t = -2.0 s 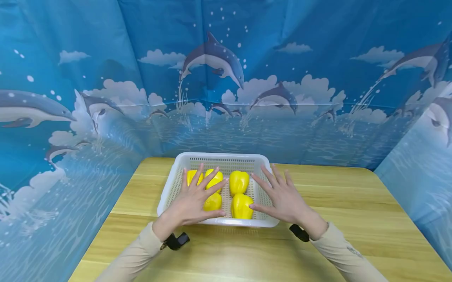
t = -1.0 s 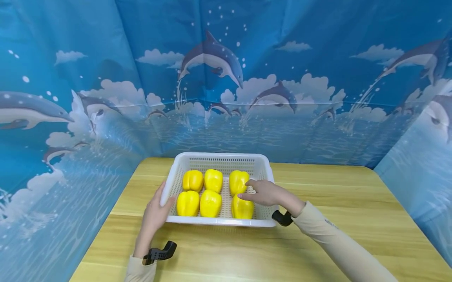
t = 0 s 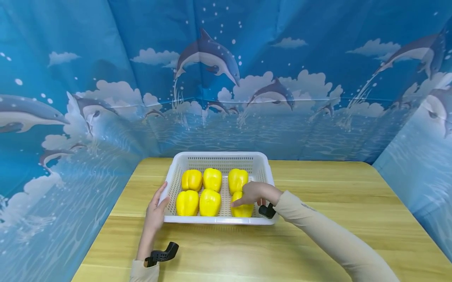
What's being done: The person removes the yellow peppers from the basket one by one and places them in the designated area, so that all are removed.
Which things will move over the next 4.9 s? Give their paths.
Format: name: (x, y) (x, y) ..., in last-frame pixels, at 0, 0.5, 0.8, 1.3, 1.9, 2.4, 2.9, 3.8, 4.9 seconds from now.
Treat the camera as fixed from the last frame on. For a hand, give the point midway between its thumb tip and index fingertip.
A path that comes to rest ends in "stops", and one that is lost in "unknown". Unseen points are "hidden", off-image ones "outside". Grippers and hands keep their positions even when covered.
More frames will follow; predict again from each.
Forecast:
yellow bell pepper: (242, 205) (242, 205) (242, 205) (242, 204) (241, 204) (240, 201) (240, 187) (250, 175) (284, 166)
right hand: (246, 204) (245, 204) (244, 203) (244, 202) (244, 203) (242, 196) (242, 179) (254, 168) (293, 158)

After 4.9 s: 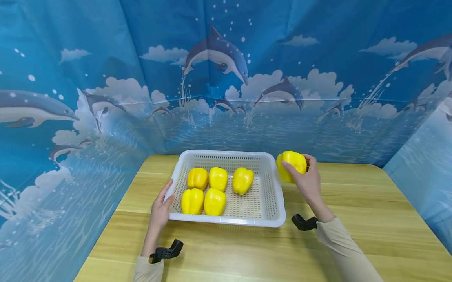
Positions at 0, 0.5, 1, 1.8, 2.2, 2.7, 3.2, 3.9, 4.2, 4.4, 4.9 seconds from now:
yellow bell pepper: (291, 167) (297, 173) (294, 181) (292, 187) stops
right hand: (300, 159) (305, 166) (302, 174) (301, 180) (301, 180) (301, 181) (302, 182) (304, 181) (306, 177) (307, 174) (300, 166)

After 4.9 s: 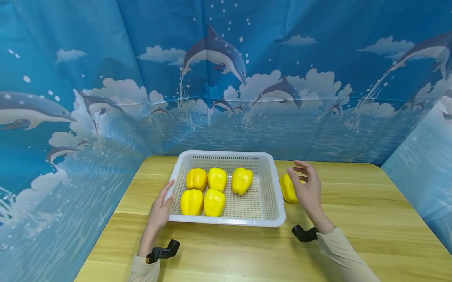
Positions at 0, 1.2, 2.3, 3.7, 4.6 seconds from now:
right hand: (299, 166) (256, 165) (248, 170) (247, 173) (244, 170)

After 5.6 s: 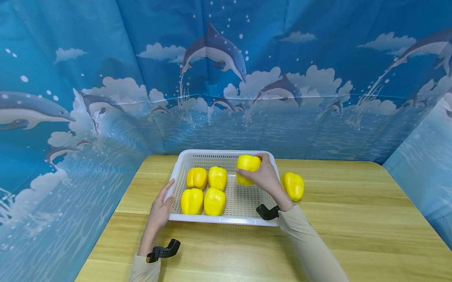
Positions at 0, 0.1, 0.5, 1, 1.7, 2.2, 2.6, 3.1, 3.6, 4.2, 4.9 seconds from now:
yellow bell pepper: (248, 170) (249, 169) (256, 167) (272, 163) (305, 165) (319, 170) (320, 176) (317, 182) (316, 186) stops
right hand: (254, 163) (256, 163) (264, 160) (281, 156) (313, 157) (329, 161) (330, 169) (328, 175) (326, 180) (326, 182) (329, 183)

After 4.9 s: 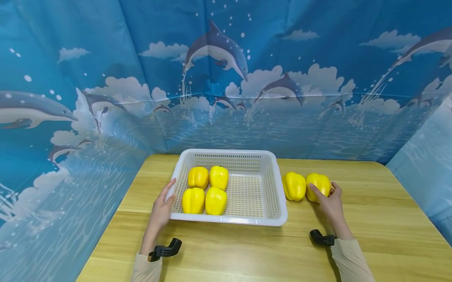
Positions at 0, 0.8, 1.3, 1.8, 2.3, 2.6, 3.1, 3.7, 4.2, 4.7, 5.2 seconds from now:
right hand: (331, 183) (335, 180) (306, 175) (271, 178) (244, 183) (236, 183) (228, 188) (225, 192) (221, 193) (220, 197) (220, 197)

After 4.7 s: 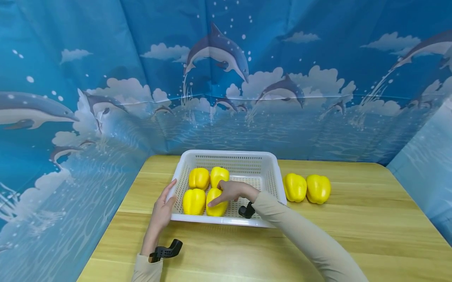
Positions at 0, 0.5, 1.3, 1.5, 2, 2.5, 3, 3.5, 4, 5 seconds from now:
yellow bell pepper: (217, 202) (216, 202) (215, 203) (215, 202) (216, 201) (216, 196) (218, 190) (222, 185) (228, 181) (257, 173)
right hand: (221, 198) (221, 198) (221, 200) (222, 201) (222, 198) (222, 191) (223, 184) (226, 180) (235, 174) (264, 165)

